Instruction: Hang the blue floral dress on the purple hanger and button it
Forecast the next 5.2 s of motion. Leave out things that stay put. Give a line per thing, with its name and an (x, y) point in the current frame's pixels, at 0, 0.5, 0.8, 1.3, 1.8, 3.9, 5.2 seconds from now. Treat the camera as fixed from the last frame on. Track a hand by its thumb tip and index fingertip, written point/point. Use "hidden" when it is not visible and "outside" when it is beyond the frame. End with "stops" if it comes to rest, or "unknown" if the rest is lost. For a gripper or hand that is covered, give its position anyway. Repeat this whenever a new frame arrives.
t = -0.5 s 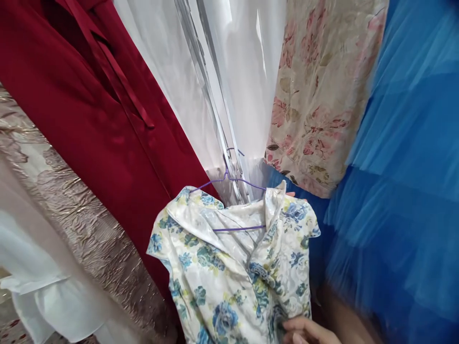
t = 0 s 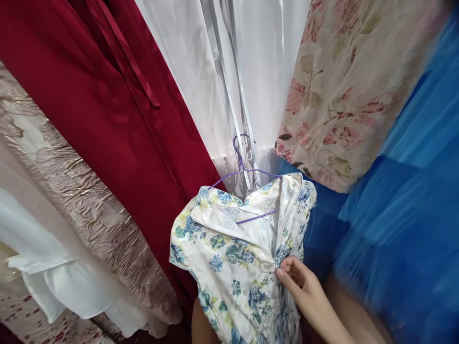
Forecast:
blue floral dress: (240, 268) (241, 265) (253, 249) (257, 246) (252, 241) (314, 310) (257, 260)
right hand: (279, 270)/(280, 274) (273, 269)/(286, 283) (270, 281)/(277, 295) (260, 223)/(267, 234) (253, 194)/(262, 203) unknown

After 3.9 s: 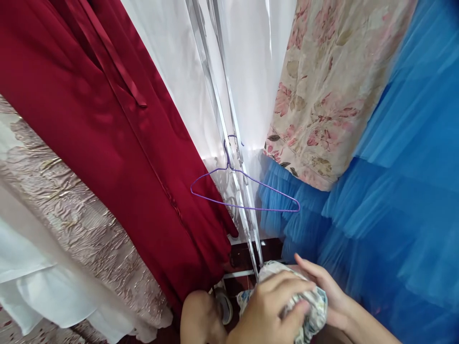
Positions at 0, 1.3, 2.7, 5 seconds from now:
blue floral dress: (294, 301) (243, 257) (253, 243) (239, 256)
purple wire hanger: (238, 186) (238, 186) (238, 186) (246, 174)
left hand: (306, 304)/(315, 283) (204, 243)/(210, 238) (199, 194)/(197, 185) (166, 255)/(191, 229)

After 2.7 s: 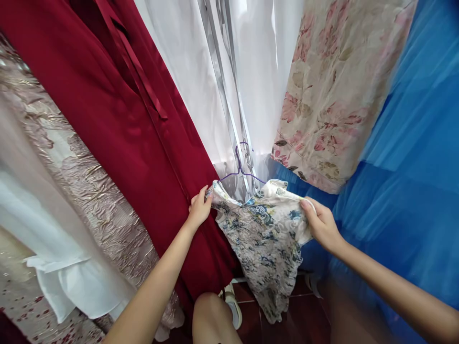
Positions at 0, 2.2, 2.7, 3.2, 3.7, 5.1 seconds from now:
blue floral dress: (264, 244) (253, 254) (251, 253) (248, 245) (256, 254) (254, 236)
purple wire hanger: (242, 180) (255, 178) (261, 183) stops
left hand: (212, 196)/(210, 189) (188, 249)/(206, 229) (222, 251)/(217, 245) (228, 255)/(221, 249) (241, 265)/(212, 262) (272, 282)/(278, 281)
right hand: (303, 203)/(303, 216) (310, 201)/(306, 179) (270, 253)/(258, 242) (263, 250)/(266, 257) (276, 262)/(284, 276) (264, 187)/(266, 192)

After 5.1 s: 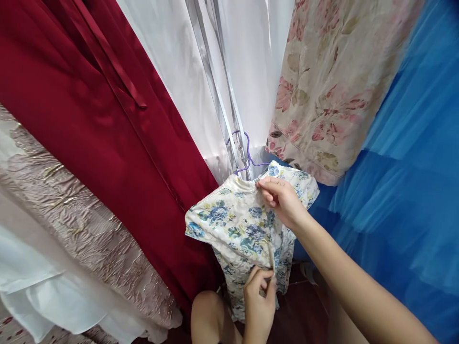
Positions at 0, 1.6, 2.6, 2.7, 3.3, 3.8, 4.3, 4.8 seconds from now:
blue floral dress: (251, 234) (287, 226) (313, 261) (308, 289) (306, 299) (322, 261) (293, 240) (275, 234)
left hand: (271, 279)/(277, 278) (236, 230)/(237, 222) (301, 262)/(303, 256) (313, 285)/(300, 252) (282, 294)/(289, 268) (298, 291)/(298, 268) (290, 261)/(284, 230) (222, 229)/(222, 224)
right hand: (260, 181)/(262, 187) (278, 238)/(281, 247) (308, 241)/(290, 252) (299, 247)/(290, 249) (306, 314)/(302, 303) (335, 187)/(332, 209) (287, 160)/(285, 165) (291, 176)/(293, 180)

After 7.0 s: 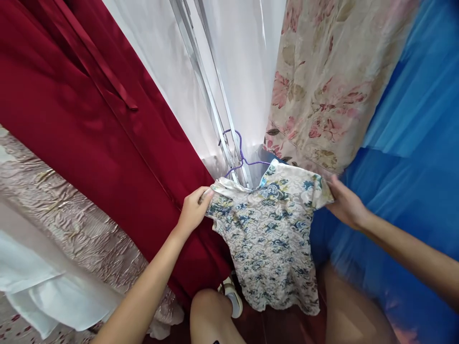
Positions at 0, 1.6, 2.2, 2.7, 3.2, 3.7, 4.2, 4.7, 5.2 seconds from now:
blue floral dress: (271, 234) hidden (244, 257) (244, 245) (235, 250) (239, 241) (240, 246) (243, 241) (252, 232)
purple wire hanger: (245, 169) hidden hidden (228, 183) stops

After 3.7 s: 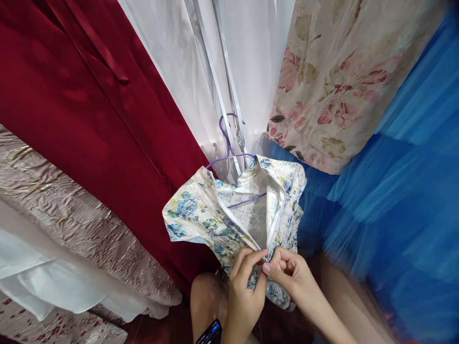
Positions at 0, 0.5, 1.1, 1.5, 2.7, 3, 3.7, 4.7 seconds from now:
blue floral dress: (240, 229) (241, 234) (244, 229) (254, 220) (249, 230) (245, 230) (245, 217) (264, 252)
left hand: (262, 266)/(267, 256) (264, 261)/(269, 260) (270, 265)/(276, 261) (245, 204)/(247, 206) (229, 189)/(240, 183) (230, 186)/(243, 182) (200, 165)/(190, 163) unknown
right hand: (265, 266)/(277, 274) (273, 266)/(285, 277) (264, 266)/(269, 284) (267, 272)/(287, 283) (254, 244)/(270, 256) (230, 196)/(245, 206) (236, 200)/(241, 216) (263, 214)/(260, 226)

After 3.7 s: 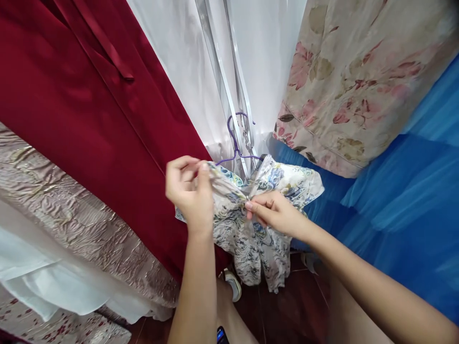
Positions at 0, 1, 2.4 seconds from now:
blue floral dress: (257, 225) (274, 261) (264, 257)
right hand: (246, 205)/(250, 223) (274, 220)/(269, 233) (269, 167)/(268, 165)

